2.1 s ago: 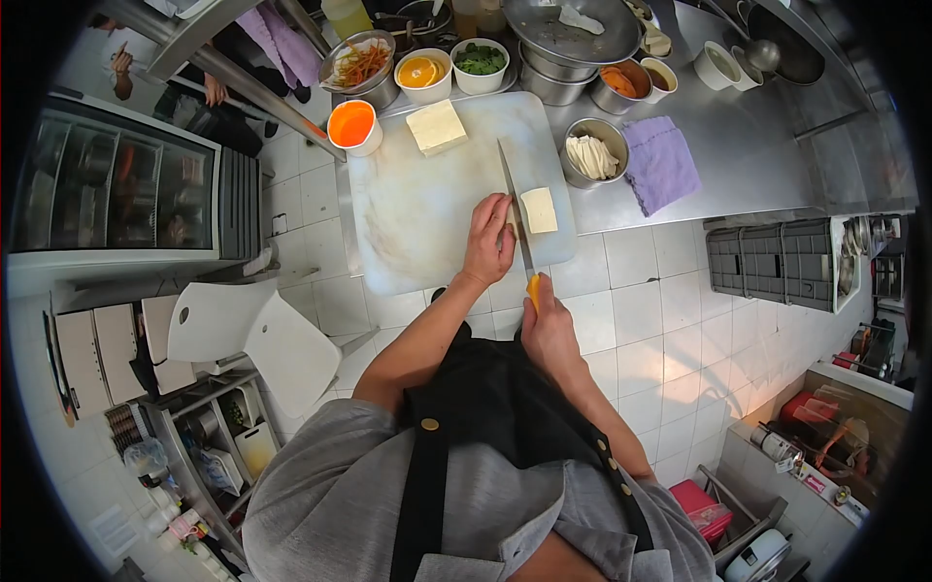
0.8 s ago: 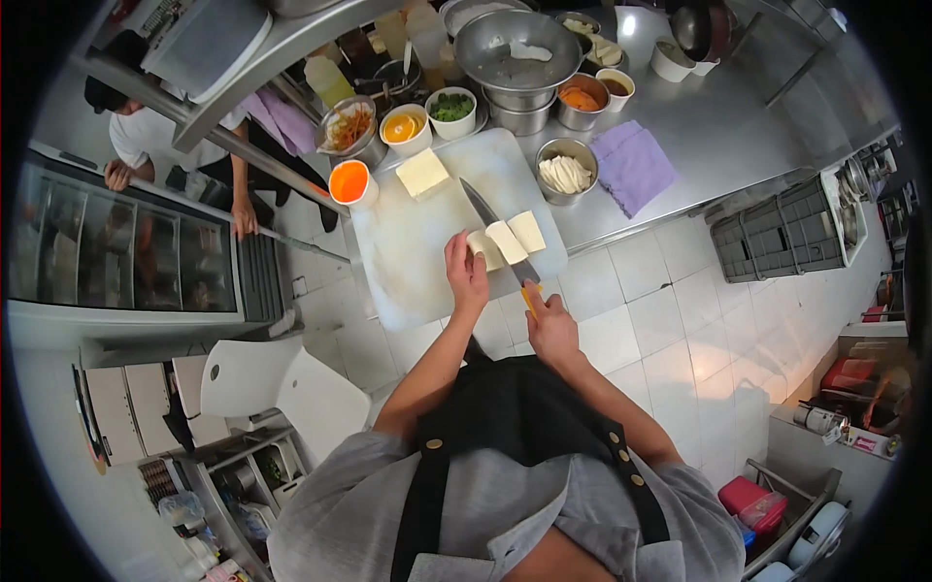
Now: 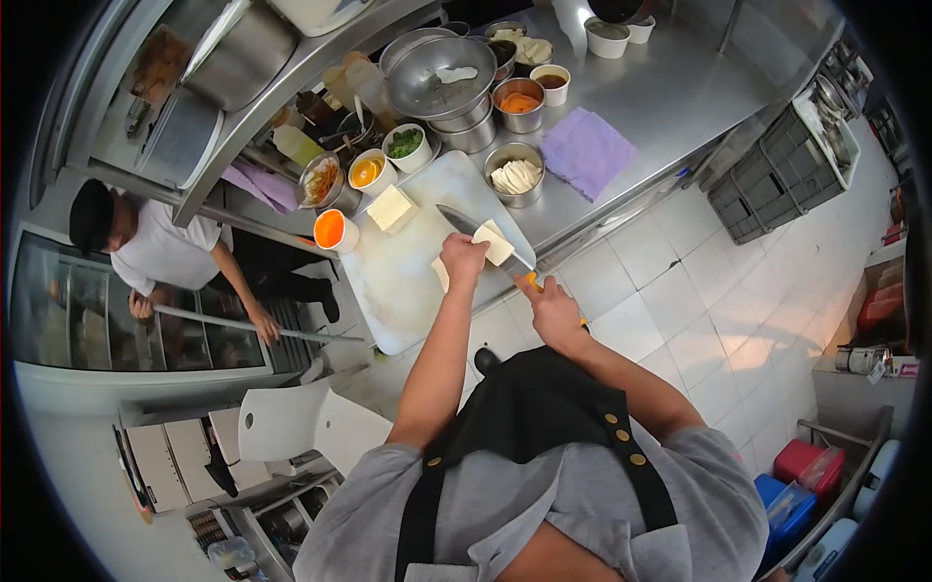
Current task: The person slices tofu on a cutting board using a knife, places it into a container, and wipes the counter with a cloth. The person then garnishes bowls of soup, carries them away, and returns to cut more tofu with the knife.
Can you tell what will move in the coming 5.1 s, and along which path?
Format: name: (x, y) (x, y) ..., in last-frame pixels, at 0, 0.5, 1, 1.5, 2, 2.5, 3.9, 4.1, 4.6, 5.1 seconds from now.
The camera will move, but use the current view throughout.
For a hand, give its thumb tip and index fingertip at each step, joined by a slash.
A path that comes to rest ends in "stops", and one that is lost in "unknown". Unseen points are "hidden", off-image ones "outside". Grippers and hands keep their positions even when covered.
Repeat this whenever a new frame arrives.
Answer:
chef's knife with orange handle: (513, 262) (516, 261) (570, 275) (570, 268) (635, 249) (670, 144) (637, 137) stops
paper bowl of soup with few herbs: (607, 36) (607, 36) (607, 36) (607, 36) (607, 36) (607, 36) (605, 42) (606, 43) (612, 36) (622, 51)
left hand: (484, 238)/(472, 238) (485, 239)/(477, 237) (484, 227)/(478, 225) (484, 229)/(473, 222) (479, 236)/(469, 222) (607, 160)/(607, 139) (600, 43)/(591, 48) (604, 45)/(594, 51) (612, 42)/(606, 47) (622, 58)/(614, 65)
right hand: (539, 302)/(519, 273) (541, 301)/(518, 274) (589, 326)/(583, 295) (594, 324)/(591, 293) (658, 296)/(662, 263) (700, 175)/(704, 169) (618, 1)/(611, 0) outside outside outside

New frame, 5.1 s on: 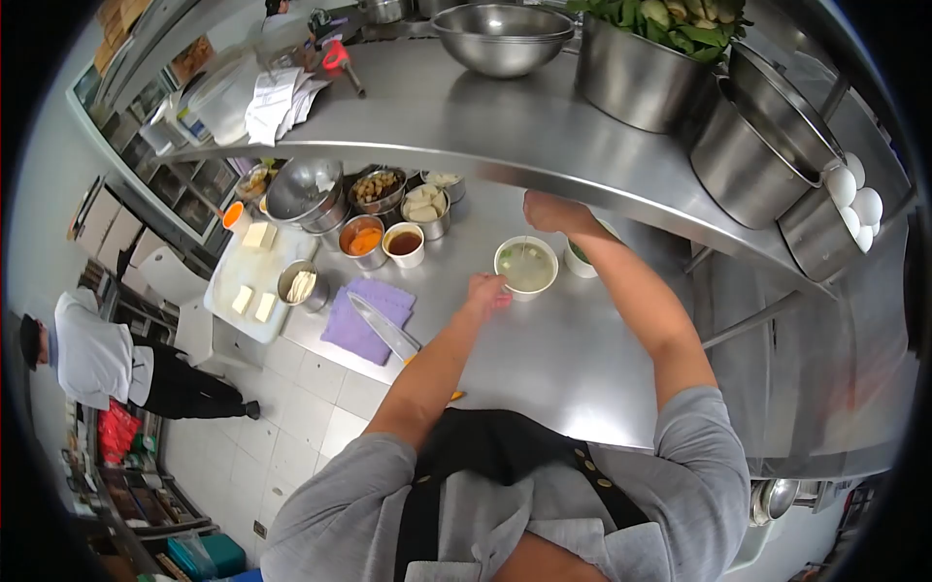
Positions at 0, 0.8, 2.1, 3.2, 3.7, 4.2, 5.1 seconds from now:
paper bowl of soup with few herbs: (526, 266) (515, 291) stops
paper bowl of soup with many green herbs: (582, 256) (582, 256) (585, 242) (587, 259) (586, 264) (584, 286) (531, 364)
left hand: (506, 273)/(498, 273) (491, 307)/(484, 313) (492, 279)/(498, 274) (479, 292)/(486, 281) (470, 312)/(471, 294) (570, 332)/(561, 332) (488, 471)/(488, 476)
right hand: (539, 208)/(532, 207) (541, 261)/(533, 254) (614, 234)/(614, 231) (612, 261)/(607, 266) (613, 269)/(608, 273) (613, 288)/(609, 295) (561, 363)/(566, 373)

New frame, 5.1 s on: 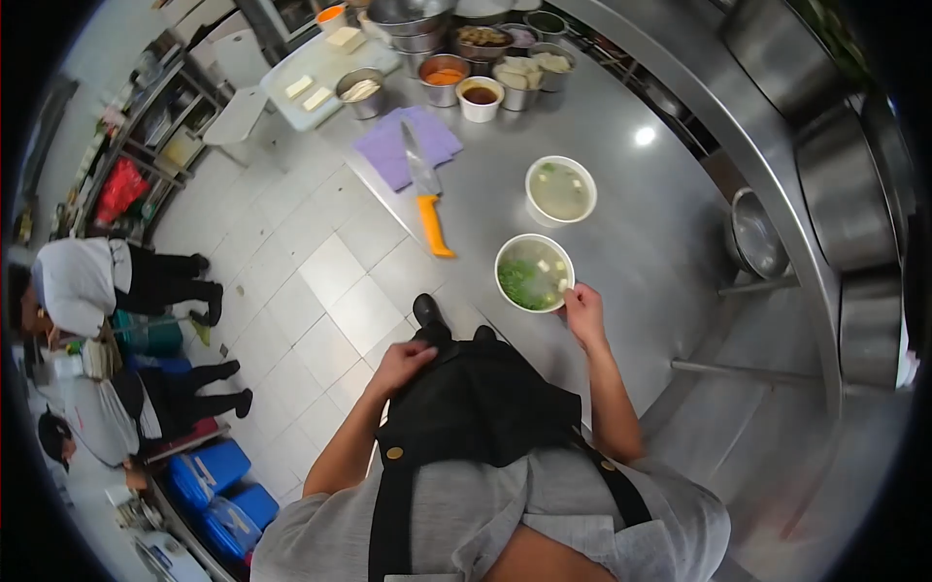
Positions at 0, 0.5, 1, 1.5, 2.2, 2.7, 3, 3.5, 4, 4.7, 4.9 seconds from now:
paper bowl of soup with few herbs: (561, 191) (561, 191) (561, 191) (567, 198) (562, 184) (563, 183) (561, 180) (558, 172) (444, 115) (243, 132) (214, 130)
paper bowl of soup with many green herbs: (534, 274) (434, 236) (311, 210) (306, 213) (330, 207) (338, 206) (339, 208) (326, 214) (276, 214) (189, 200) (170, 187)
left hand: (433, 348)/(430, 354) (393, 246)/(408, 219) (282, 233)/(284, 214) (276, 229)/(292, 212) (297, 220)/(315, 208) (306, 222)/(321, 207) (307, 226)/(320, 208) (295, 232)/(311, 214) (253, 240)/(258, 222) (177, 219)/(183, 212) (159, 202)/(164, 198)
right hand: (564, 285)/(563, 297) (478, 245)/(477, 260) (432, 170)/(437, 175) (577, 212)/(576, 220) (567, 200)/(566, 204) (567, 195)/(569, 200) (567, 189)/(571, 191) (564, 189)/(571, 189) (451, 125)/(456, 121) (241, 121)/(248, 119) (210, 114)/(217, 113)

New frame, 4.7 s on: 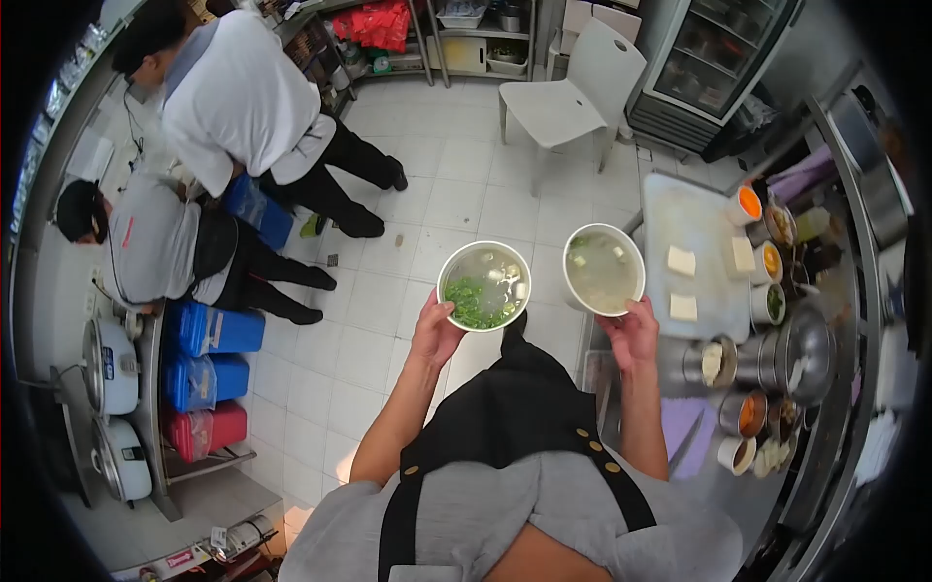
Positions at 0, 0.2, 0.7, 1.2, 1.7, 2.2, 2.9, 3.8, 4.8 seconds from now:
paper bowl of soup with few herbs: (603, 269) (571, 188) (506, 59) (453, 1) outside (282, 33) (234, 98) (215, 119) (240, 41)
paper bowl of soup with many green herbs: (484, 287) (471, 156) (416, 31) outside outside (267, 21) (232, 58) (220, 71) (248, 49)
left hand: (451, 301)/(458, 273) (437, 217)/(442, 200) (405, 88)/(407, 85) (381, 24)/(383, 26) (330, 20)/(326, 27) (273, 60)/(266, 69) (244, 86)/(242, 95) (229, 99)/(233, 107) (413, 44)/(421, 49)
right hand: (629, 298)/(629, 284) (601, 203)/(600, 195) (525, 55)/(526, 58) outside outside (290, 20)/(288, 25) (233, 78)/(232, 86) (215, 97)/(216, 101) (382, 60)/(382, 72)

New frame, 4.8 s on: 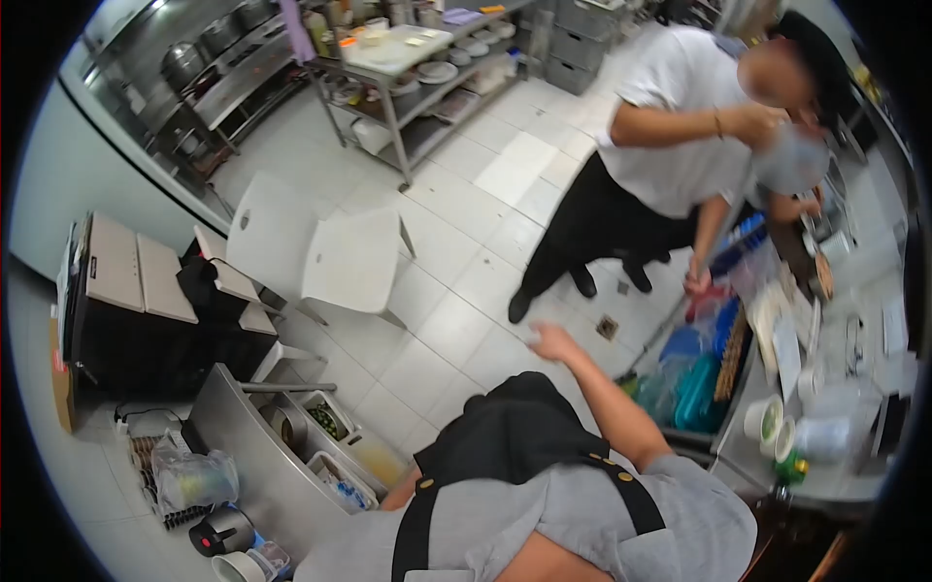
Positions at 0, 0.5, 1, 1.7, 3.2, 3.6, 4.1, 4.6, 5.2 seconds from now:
chef's knife with orange handle: (476, 12) (476, 12) (476, 12) (476, 12) (476, 12) (472, 11) outside outside outside
purple cloth: (460, 16) (460, 16) (460, 16) (460, 16) (460, 16) (460, 16) (465, 9) outside outside
white paper tissue: hidden hidden hidden hidden outside outside (465, 4) outside outside
left hand: (448, 445)/(441, 439) (428, 294)/(426, 301) outside outside outside (464, 3)/(461, 1) (472, 9)/(460, 6) outside outside
right hand: (522, 341)/(529, 319) (509, 277)/(523, 280) (490, 136)/(493, 138) (521, 91)/(522, 92) outside (488, 8)/(480, 6) outside outside outside

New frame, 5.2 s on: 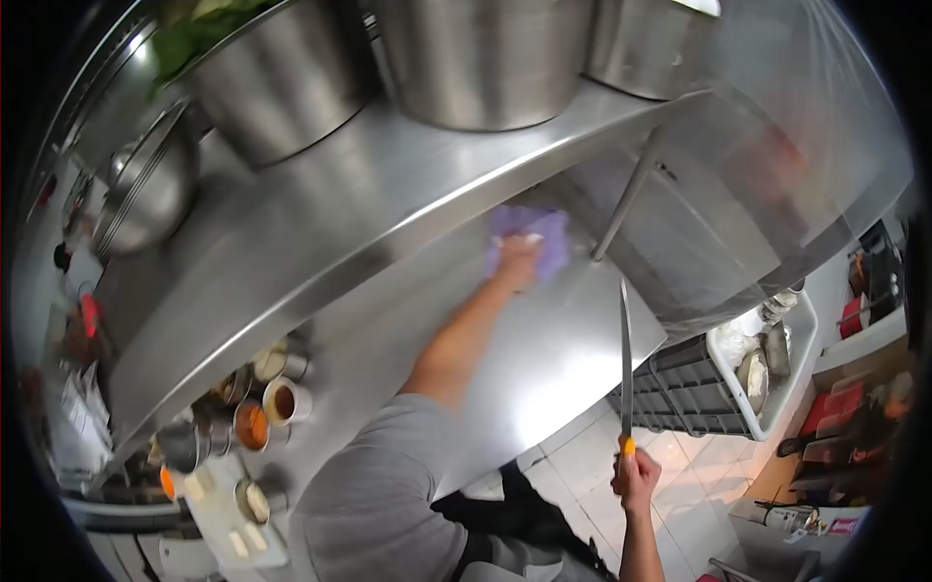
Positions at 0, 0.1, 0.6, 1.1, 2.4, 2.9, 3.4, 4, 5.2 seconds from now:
chef's knife with orange handle: (628, 400) (622, 393) (428, 439) (380, 445) (262, 551) (273, 563) (273, 558) (258, 561) (280, 565)
purple cloth: (527, 242) (553, 299) (345, 451) stops
white paper tissue: (524, 240) (550, 304) (324, 474) (174, 429) (190, 438) (190, 438) (190, 438) (190, 438) hidden
left hand: (531, 262)/(540, 239) (547, 327)/(567, 302) (343, 482)/(335, 462) (183, 427)/(166, 408) (241, 558)/(220, 532) (253, 536)/(243, 526) (251, 534)/(244, 526) (239, 542)/(224, 522) (246, 552)/(231, 533)
right hand: (628, 449)/(617, 458) (622, 441)/(610, 449) (461, 460)/(470, 443) (397, 461)/(397, 442) outside outside outside/(284, 579) outside outside

